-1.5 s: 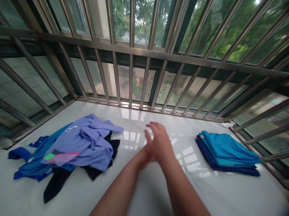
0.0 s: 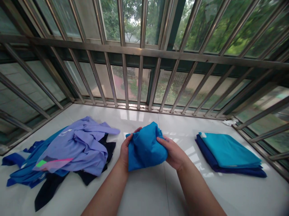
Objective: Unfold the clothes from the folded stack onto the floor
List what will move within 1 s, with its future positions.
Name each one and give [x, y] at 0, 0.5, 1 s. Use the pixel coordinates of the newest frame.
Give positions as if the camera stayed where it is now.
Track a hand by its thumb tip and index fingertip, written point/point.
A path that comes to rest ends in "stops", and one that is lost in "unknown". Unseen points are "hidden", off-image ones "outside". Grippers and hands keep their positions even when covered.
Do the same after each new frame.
teal-blue sports shorts: [146, 147] [161, 143] [165, 135]
left hand: [134, 132]/[141, 129] [144, 135]/[153, 140] [127, 130]/[132, 128]
right hand: [159, 136]/[154, 135] [145, 145]/[148, 145] [202, 127]/[207, 127]

